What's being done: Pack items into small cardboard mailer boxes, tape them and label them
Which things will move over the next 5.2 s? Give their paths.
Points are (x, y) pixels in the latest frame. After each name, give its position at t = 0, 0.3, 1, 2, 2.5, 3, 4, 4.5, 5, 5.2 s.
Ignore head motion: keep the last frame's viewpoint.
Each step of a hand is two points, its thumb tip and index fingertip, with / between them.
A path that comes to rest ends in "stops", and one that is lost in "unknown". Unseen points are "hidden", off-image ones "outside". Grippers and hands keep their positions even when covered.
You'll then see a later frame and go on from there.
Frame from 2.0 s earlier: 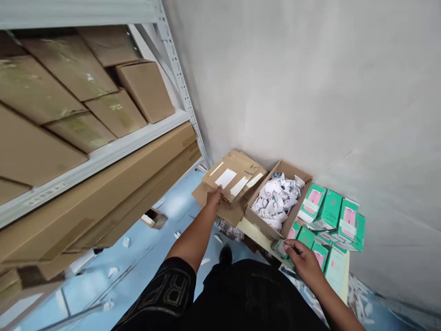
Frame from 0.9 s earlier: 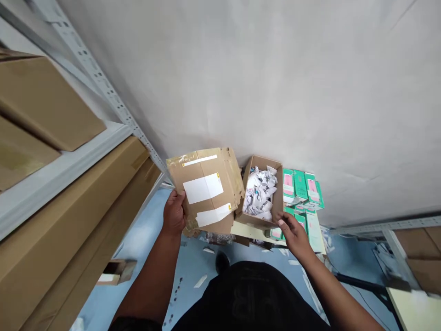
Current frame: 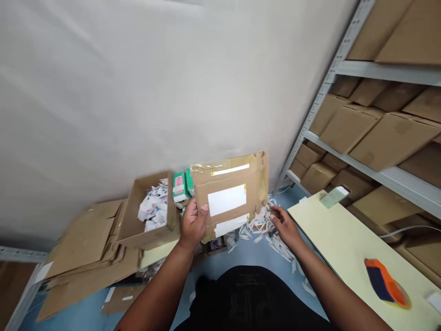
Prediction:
small cardboard mailer box: (229, 195) (288, 201) (331, 203) (354, 219) (351, 215) (350, 216) (343, 222) (344, 222) (339, 217) (335, 215)
orange and blue tape dispenser: (386, 283) (386, 283) (386, 283) (386, 283) (386, 283) (386, 283) (376, 275) (378, 272) (360, 232) (348, 228)
left hand: (206, 205)/(205, 196) (261, 196)/(261, 193) (304, 197)/(309, 189) (336, 206)/(343, 199) (334, 200)/(339, 201) (336, 203)/(340, 201) (336, 211)/(339, 215) (340, 214)/(340, 215) (344, 211)/(344, 214) (349, 197)/(344, 205)
right hand: (271, 215)/(271, 207) (319, 214)/(320, 209) (367, 224)/(354, 219) unknown

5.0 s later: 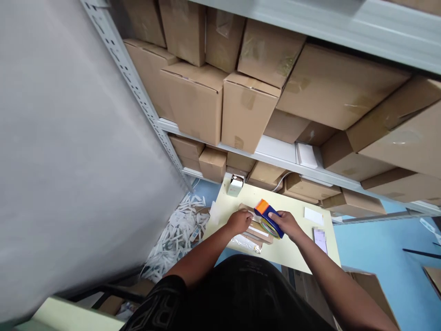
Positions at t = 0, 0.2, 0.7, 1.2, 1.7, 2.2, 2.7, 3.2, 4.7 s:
small cardboard mailer box: (251, 233) (247, 233) (247, 233) (247, 233) (247, 233) (248, 230) (254, 231) (263, 230) (264, 229)
orange and blue tape dispenser: (269, 219) (260, 218) (260, 218) (257, 218) (256, 219) (265, 225) (264, 224) (282, 230) (272, 230)
left hand: (252, 218)/(253, 220) (248, 204)/(249, 213) (250, 206)/(249, 211) (237, 207)/(237, 209) (233, 207)/(232, 211) (238, 211)/(237, 213) (249, 229)/(249, 210) stops
right hand: (268, 213)/(273, 222) (258, 217)/(263, 221) (259, 216)/(263, 220) (253, 213)/(261, 220) (250, 215)/(262, 221) (259, 219)/(269, 226) (260, 218)/(269, 226) (282, 223)/(287, 232) (286, 244)/(278, 223)

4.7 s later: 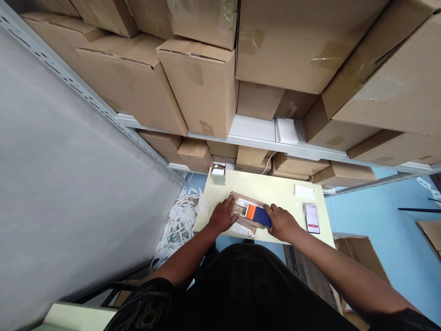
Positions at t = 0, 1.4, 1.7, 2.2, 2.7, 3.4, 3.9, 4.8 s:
small cardboard mailer box: (246, 216) (250, 215) (250, 214) (251, 214) (252, 215) (250, 211) (254, 200) (255, 208)
orange and blue tape dispenser: (258, 215) (289, 222) (281, 223) (280, 234) (287, 232) (287, 217) stops
left hand: (237, 215)/(236, 197) (238, 215)/(237, 197) (238, 214)/(237, 196) (237, 214)/(237, 196) (237, 214)/(236, 196) (232, 200)/(231, 196) (231, 217)/(230, 202) (237, 199)/(238, 200)
right hand: (271, 227)/(263, 207) (291, 227)/(296, 223) (282, 225)/(288, 222) (279, 219)/(278, 229) (287, 224)/(292, 231) (269, 215)/(267, 218) (267, 222)/(269, 213) (272, 203)/(267, 205)

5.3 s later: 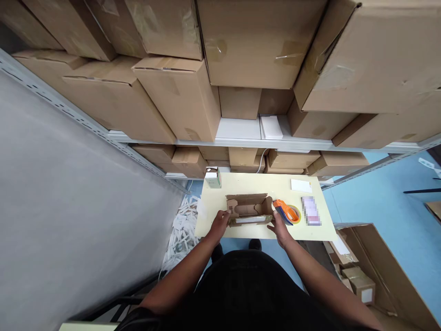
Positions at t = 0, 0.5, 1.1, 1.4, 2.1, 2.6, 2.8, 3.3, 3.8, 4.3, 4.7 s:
small cardboard mailer box: (249, 210) (251, 222) (250, 218) (248, 216) (248, 216) (248, 213) (249, 215) (251, 215) (246, 219) (212, 243) outside
left hand: (231, 213)/(229, 216) (236, 234)/(235, 213) (234, 231)/(236, 216) (233, 227)/(224, 207) (229, 228)/(224, 208) (222, 216)/(218, 208) (226, 219)/(221, 210) (234, 224)/(230, 215) (219, 236)/(222, 230) (177, 294)/(180, 274) outside
right hand: (272, 211)/(268, 211) (270, 219)/(270, 217) (270, 217)/(270, 215) (269, 216)/(269, 214) (266, 218)/(267, 216) stops

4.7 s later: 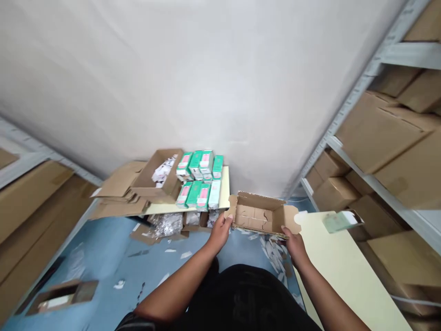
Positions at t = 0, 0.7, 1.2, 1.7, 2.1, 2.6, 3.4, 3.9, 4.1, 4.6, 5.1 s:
small cardboard mailer box: (260, 214) (187, 209) (191, 195) (189, 190) (188, 192) (180, 189) (219, 210) (280, 243) (301, 250) (330, 251) (332, 259)
crumpled white paper wad: hidden hidden hidden hidden (160, 169) (142, 156) (213, 207) (272, 236) (292, 242) (320, 244) (326, 250)
left hand: (232, 214)/(235, 212) (131, 197)/(136, 196) (155, 182)/(153, 175) (162, 174)/(160, 168) (152, 169)/(156, 167) (125, 157)/(133, 159) (196, 197)/(208, 190) (261, 221)/(269, 214) (282, 224)/(288, 219) (313, 227)/(320, 226) unknown
right hand: (281, 226)/(278, 231) (196, 212)/(201, 213) (197, 195)/(203, 198) (194, 189)/(202, 190) (187, 193)/(197, 197) (180, 192)/(187, 197) (226, 230)/(230, 230) (288, 276)/(287, 272) (309, 285)/(307, 284) (337, 283)/(335, 286) (363, 316)/(350, 308)

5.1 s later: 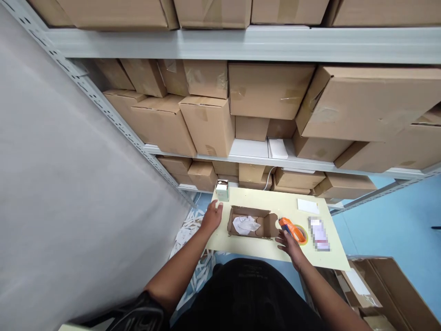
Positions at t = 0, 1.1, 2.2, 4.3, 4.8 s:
small cardboard mailer box: (252, 223) (249, 220) (251, 220) hidden outside
crumpled white paper wad: (245, 224) (245, 224) hidden hidden outside
green and pink product carton: (223, 190) (228, 191) (251, 221) hidden outside
right hand: (283, 230)/(278, 231) (268, 214)/(265, 217) (268, 225)/(270, 223) unknown

